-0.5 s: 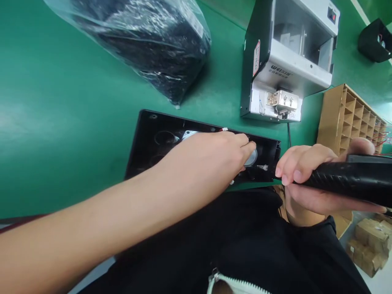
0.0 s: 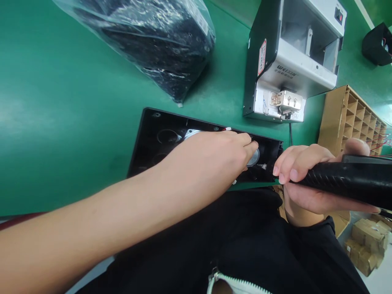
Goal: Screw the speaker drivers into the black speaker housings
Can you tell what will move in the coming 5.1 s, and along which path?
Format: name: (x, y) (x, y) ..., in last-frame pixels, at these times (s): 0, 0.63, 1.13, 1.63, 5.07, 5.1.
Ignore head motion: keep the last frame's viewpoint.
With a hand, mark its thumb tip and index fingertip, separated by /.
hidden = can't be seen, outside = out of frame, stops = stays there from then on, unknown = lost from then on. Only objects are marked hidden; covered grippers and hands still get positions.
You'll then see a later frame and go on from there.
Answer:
black electric screwdriver: (348, 180) (370, 237) outside hidden outside outside
black speaker housing with two drivers: (206, 150) (211, 152) (211, 152) (210, 150) (232, 151) (232, 152)
left hand: (234, 158)/(245, 159) (239, 157)/(247, 157) (240, 161)/(250, 153) (227, 180)/(231, 184) (212, 171)/(221, 179) (212, 172)/(221, 179)
right hand: (386, 222)/(361, 145) (311, 242)/(323, 198) (357, 273)/(388, 172) unknown

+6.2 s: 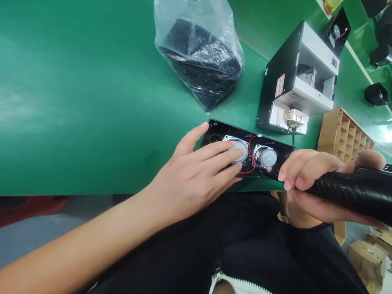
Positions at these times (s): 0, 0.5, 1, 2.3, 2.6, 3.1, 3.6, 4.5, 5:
black electric screwdriver: (349, 189) (323, 182) (323, 181) (333, 232) (365, 173) (358, 156) (358, 154) (389, 127) outside
left hand: (234, 169)/(237, 172) (235, 168)/(238, 173) (238, 170)/(236, 171) (234, 173)/(238, 173) (228, 158)/(235, 157) (234, 153)/(239, 151) (235, 153)/(238, 150) (231, 148)/(239, 148) (226, 150)/(235, 152)
right hand: (344, 226)/(378, 168) (315, 212)/(340, 159) (356, 218)/(339, 160) (257, 216)/(260, 195) (381, 207)/(391, 147) outside outside outside outside

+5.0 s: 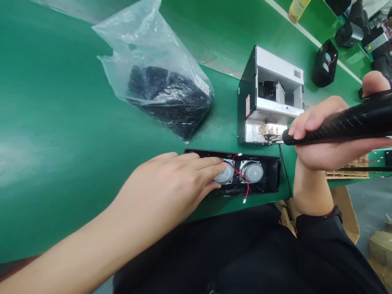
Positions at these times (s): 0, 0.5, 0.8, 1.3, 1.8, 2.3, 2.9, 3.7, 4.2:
black electric screwdriver: (349, 122) (341, 106) (344, 111) (298, 221) (283, 208) (278, 221) (275, 259) (345, 114) (335, 127)
black speaker housing with two drivers: (232, 172) (232, 173) (231, 172) (235, 170) (236, 170) (237, 170) (240, 171) (239, 178) (239, 178)
left hand: (211, 174)/(221, 173) (213, 175)/(224, 169) (213, 174)/(224, 170) (216, 177)/(222, 176) (213, 176)/(219, 182) (213, 176)/(222, 180) (218, 177)/(223, 180) (219, 180)/(229, 177) (221, 183)/(229, 175)
right hand: (385, 155)/(372, 73) (371, 128)/(342, 73) (373, 136)/(359, 73) (274, 278)/(323, 188) (287, 252)/(297, 177) (275, 263)/(284, 189) (230, 243)/(247, 227) (383, 128)/(352, 79) outside/(361, 80)

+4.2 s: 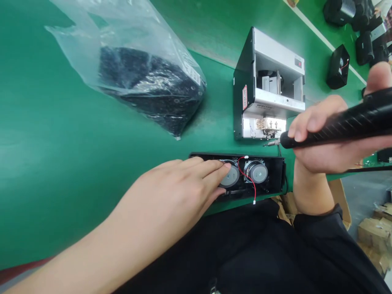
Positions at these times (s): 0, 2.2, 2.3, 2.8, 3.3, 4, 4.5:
black electric screwdriver: (347, 123) (301, 142) (300, 142) (378, 142) (372, 100) hidden (280, 133)
black speaker housing with two drivers: (237, 175) (239, 171) (238, 171) (236, 174) (247, 174) (248, 171) (246, 173)
left hand: (218, 181)/(226, 172) (221, 175)/(221, 179) (221, 175)/(222, 179) (208, 188)/(216, 156) (227, 188)/(216, 145) (239, 193)/(211, 140) (240, 196)/(212, 141)
right hand: outside/(383, 67) (285, 176)/(239, 128) (291, 178)/(244, 131) outside outside/(348, 71) unknown

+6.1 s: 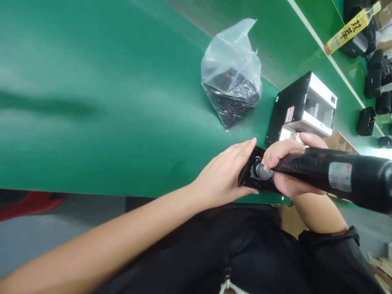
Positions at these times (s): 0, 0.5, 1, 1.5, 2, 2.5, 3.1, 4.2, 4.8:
black electric screwdriver: (328, 171) (315, 160) (346, 155) (391, 147) (380, 141) (338, 205) (320, 192) hidden (317, 190)
right hand: (300, 191)/(272, 141) (276, 186)/(258, 137) unknown

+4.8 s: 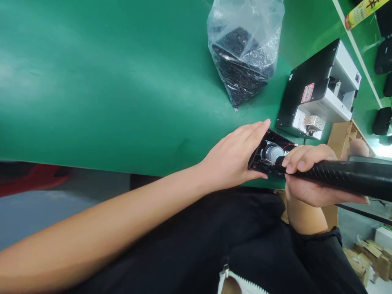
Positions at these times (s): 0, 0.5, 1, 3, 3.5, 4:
right hand: (380, 190)/(350, 145) (373, 206)/(350, 145) (378, 217)/(348, 138) (387, 218)/(364, 145) unknown

